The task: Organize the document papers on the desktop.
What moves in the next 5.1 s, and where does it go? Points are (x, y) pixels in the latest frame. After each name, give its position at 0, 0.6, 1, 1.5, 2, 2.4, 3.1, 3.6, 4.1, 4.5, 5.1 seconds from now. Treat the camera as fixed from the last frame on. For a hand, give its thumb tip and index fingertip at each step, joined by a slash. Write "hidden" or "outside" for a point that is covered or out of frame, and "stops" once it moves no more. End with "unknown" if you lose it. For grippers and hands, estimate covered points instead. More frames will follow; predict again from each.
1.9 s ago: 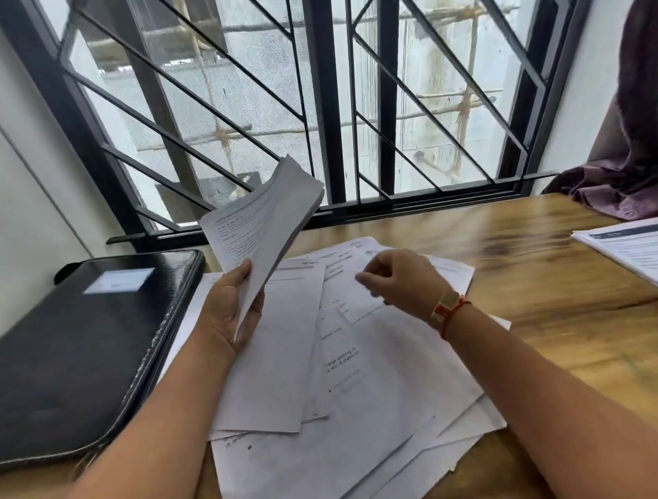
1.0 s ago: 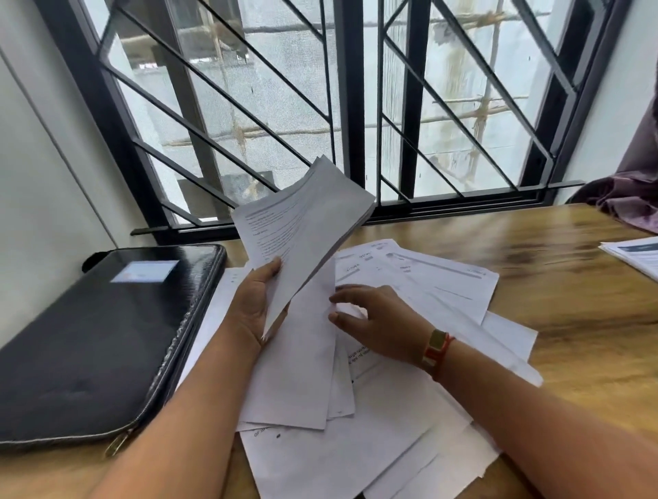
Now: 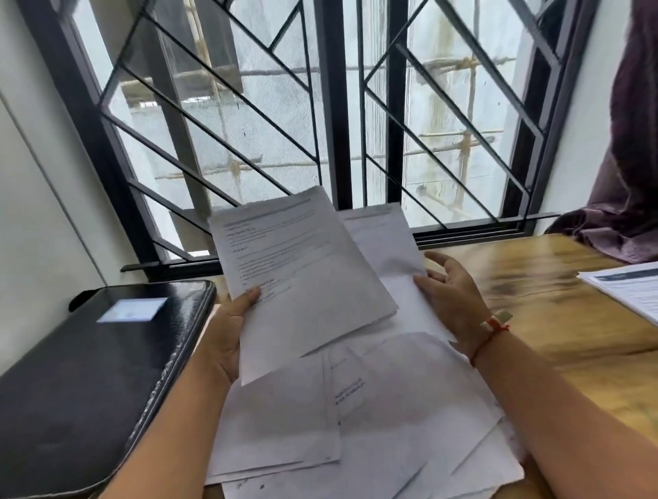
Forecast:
stack of printed papers: (293, 280) (329, 295) (331, 292) (250, 258) (261, 256) (273, 258) (281, 266) (297, 273) (300, 271) (305, 279) (338, 302)
printed white sheet: hidden hidden hidden (404, 366) (399, 369) (401, 369) (414, 284) (411, 275) (422, 258) (412, 272) (409, 278)
left hand: (265, 288)/(270, 279) (287, 294)/(288, 284) (288, 295)/(287, 278) (239, 293)/(253, 271) (250, 288)/(259, 279) (256, 288)/(264, 282) (261, 290)/(266, 281) (267, 285)/(270, 276) (268, 285)/(268, 278) (271, 289)/(273, 280) (294, 297)/(295, 280)
right hand: (415, 279)/(422, 256) (398, 265)/(374, 266) (393, 267)/(368, 267) (369, 301)/(365, 307) (365, 346)/(382, 315) (368, 346)/(386, 311) (467, 256)/(479, 245) (440, 255)/(440, 239) (457, 254)/(461, 238) (432, 264)/(429, 244) (407, 272)/(403, 238)

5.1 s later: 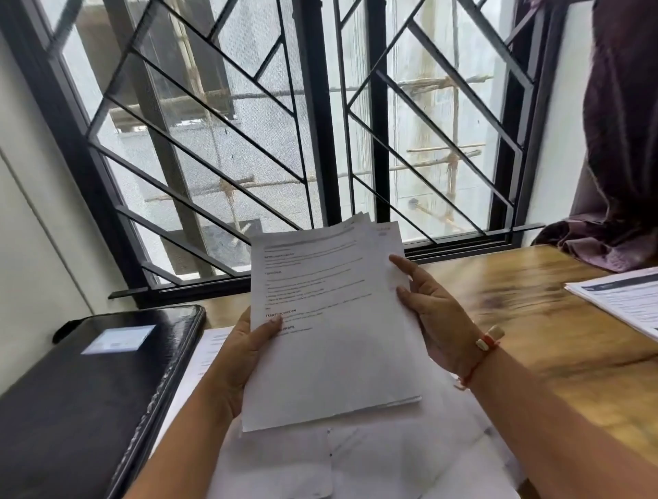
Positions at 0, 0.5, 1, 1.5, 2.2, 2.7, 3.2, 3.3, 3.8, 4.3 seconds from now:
stack of printed papers: (327, 324) (340, 328) (344, 276) (343, 271) (335, 293) (262, 271) (268, 272) (268, 273) (277, 279) (298, 279)
printed white sheet: hidden hidden hidden hidden hidden (382, 370) (382, 375) (382, 374) (386, 359) (403, 263)
left hand: (283, 321)/(284, 303) (302, 323)/(299, 315) (302, 321)/(305, 303) (307, 323)/(307, 307) (296, 328)/(301, 308) (255, 322)/(263, 295) (255, 315)/(259, 301) (255, 316)/(260, 301) (262, 316)/(263, 303) (273, 319)/(275, 295)
right hand: (395, 291)/(390, 258) (380, 296)/(377, 272) (396, 285)/(387, 269) (392, 280)/(388, 268) (384, 287)/(374, 287) (383, 320)/(393, 322) (382, 354)/(398, 328) (381, 354)/(398, 328) (408, 315)/(418, 308) (444, 268)/(450, 248)

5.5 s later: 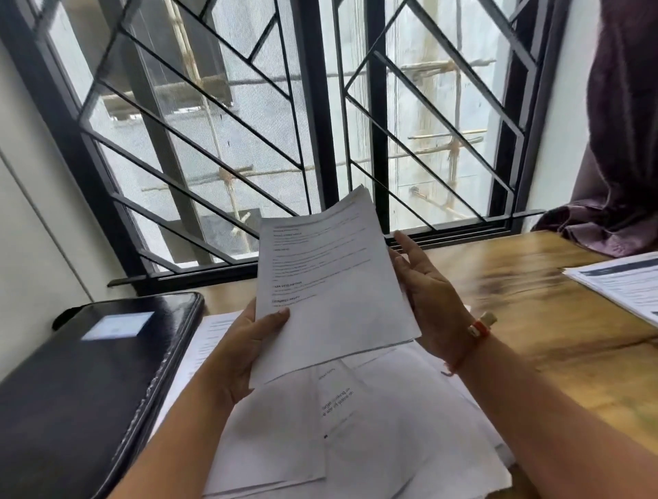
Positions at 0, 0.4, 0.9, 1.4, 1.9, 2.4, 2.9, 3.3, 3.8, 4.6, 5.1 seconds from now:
stack of printed papers: (327, 288) (267, 258) (267, 262) (262, 261) (263, 262) (272, 268) (264, 263) (268, 262) (265, 260) (267, 258) (270, 263)
printed white sheet: hidden (379, 361) (379, 361) (384, 363) (384, 353) (388, 340) stops
few overlapping white sheets: (272, 427) (272, 427) (272, 427) (272, 427) (272, 427) (262, 412) (251, 407) (261, 402) (300, 386) (293, 387) (280, 406)
left hand: (291, 315)/(293, 294) (254, 305)/(262, 277) (252, 310)/(259, 284) (245, 308)/(255, 283) (251, 304)/(254, 283) (253, 308)/(256, 296) (248, 305)/(251, 292) (251, 302)/(255, 291) stops
right hand: (393, 257)/(391, 232) (430, 263)/(418, 262) (378, 341)/(403, 317) (386, 334)/(401, 307) (404, 306)/(408, 288) (297, 378)/(301, 364) (294, 374)/(286, 369) (295, 381)/(303, 377) (344, 328)/(372, 344) (339, 334)/(345, 335) (320, 356)/(316, 336)

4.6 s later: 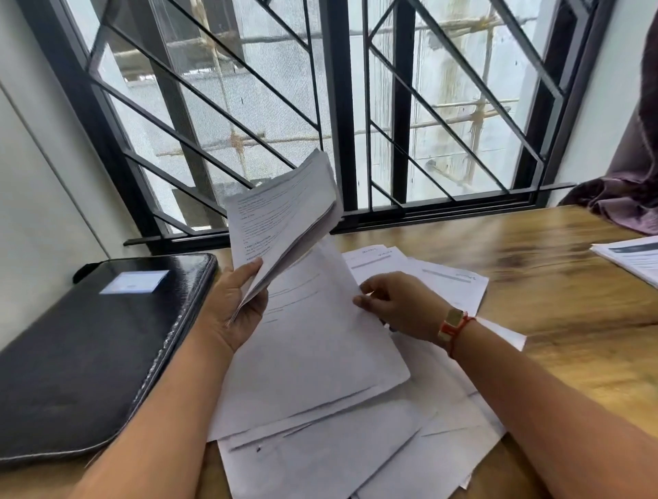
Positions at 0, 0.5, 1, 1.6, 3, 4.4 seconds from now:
stack of printed papers: (282, 218) (285, 224) (297, 230) (293, 234) stops
printed white sheet: (380, 268) (380, 268) (402, 331) (405, 338) (400, 342) (405, 344)
few overlapping white sheets: (306, 345) (293, 363) (297, 374) stops
left hand: (264, 259)/(265, 249) (267, 261)/(268, 248) (275, 266)/(276, 254) (274, 269)/(268, 258) stops
right hand: (353, 297)/(358, 299) (333, 318)/(329, 299) (365, 308)/(350, 281) (370, 300)/(391, 300) (347, 316)/(345, 293) (372, 302)/(388, 292)

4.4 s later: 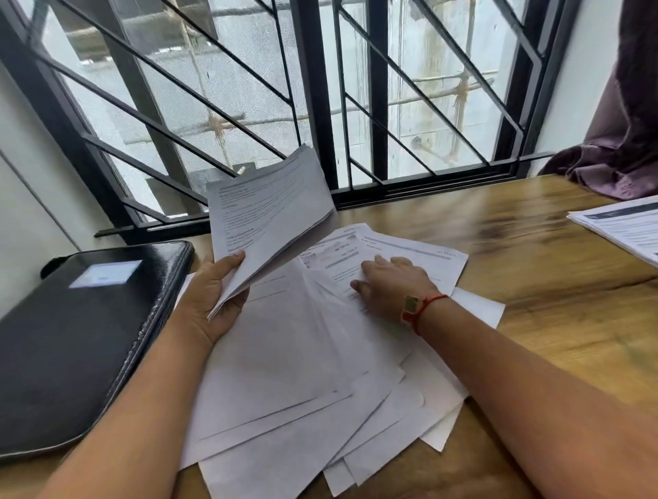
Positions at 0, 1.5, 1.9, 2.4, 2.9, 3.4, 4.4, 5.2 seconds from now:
stack of printed papers: (269, 218) (298, 218) (344, 244) (342, 219) (338, 212) (364, 214) outside outside
printed white sheet: (380, 319) (408, 189) hidden hidden hidden hidden hidden hidden
left hand: (248, 255)/(244, 240) (252, 246)/(253, 220) (291, 257)/(291, 230) (292, 246)/(283, 213) (307, 258)/(301, 235) (345, 237)/(331, 223) outside (392, 303)/(366, 265)
right hand: (351, 281)/(368, 270) (437, 149)/(428, 169) (400, 183)/(377, 188) (387, 215)/(383, 196) (387, 216)/(395, 209) (459, 206)/(460, 200) outside (446, 283)/(461, 255)

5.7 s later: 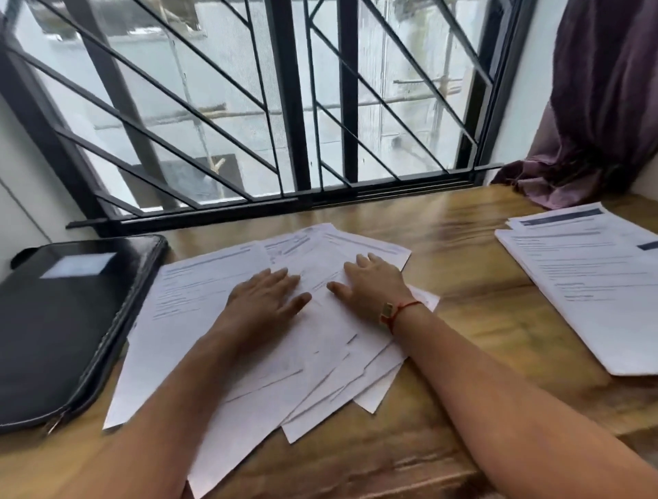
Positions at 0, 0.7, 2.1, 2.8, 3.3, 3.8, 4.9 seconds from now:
printed white sheet: (324, 309) (333, 323) (356, 294) (358, 174) (301, 250) (288, 254) (253, 229)
left hand: (311, 293)/(296, 271) (313, 301)/(301, 272) (327, 308)/(319, 275) (271, 238)/(272, 243) (245, 246)/(267, 245) (251, 262)/(256, 248) (235, 257)/(239, 248)
right hand: (330, 281)/(349, 273) (319, 284)/(322, 280) (363, 259)/(372, 260) (419, 155)/(416, 157) (347, 208)/(345, 217) (346, 218)/(332, 229) (312, 281)/(312, 283)

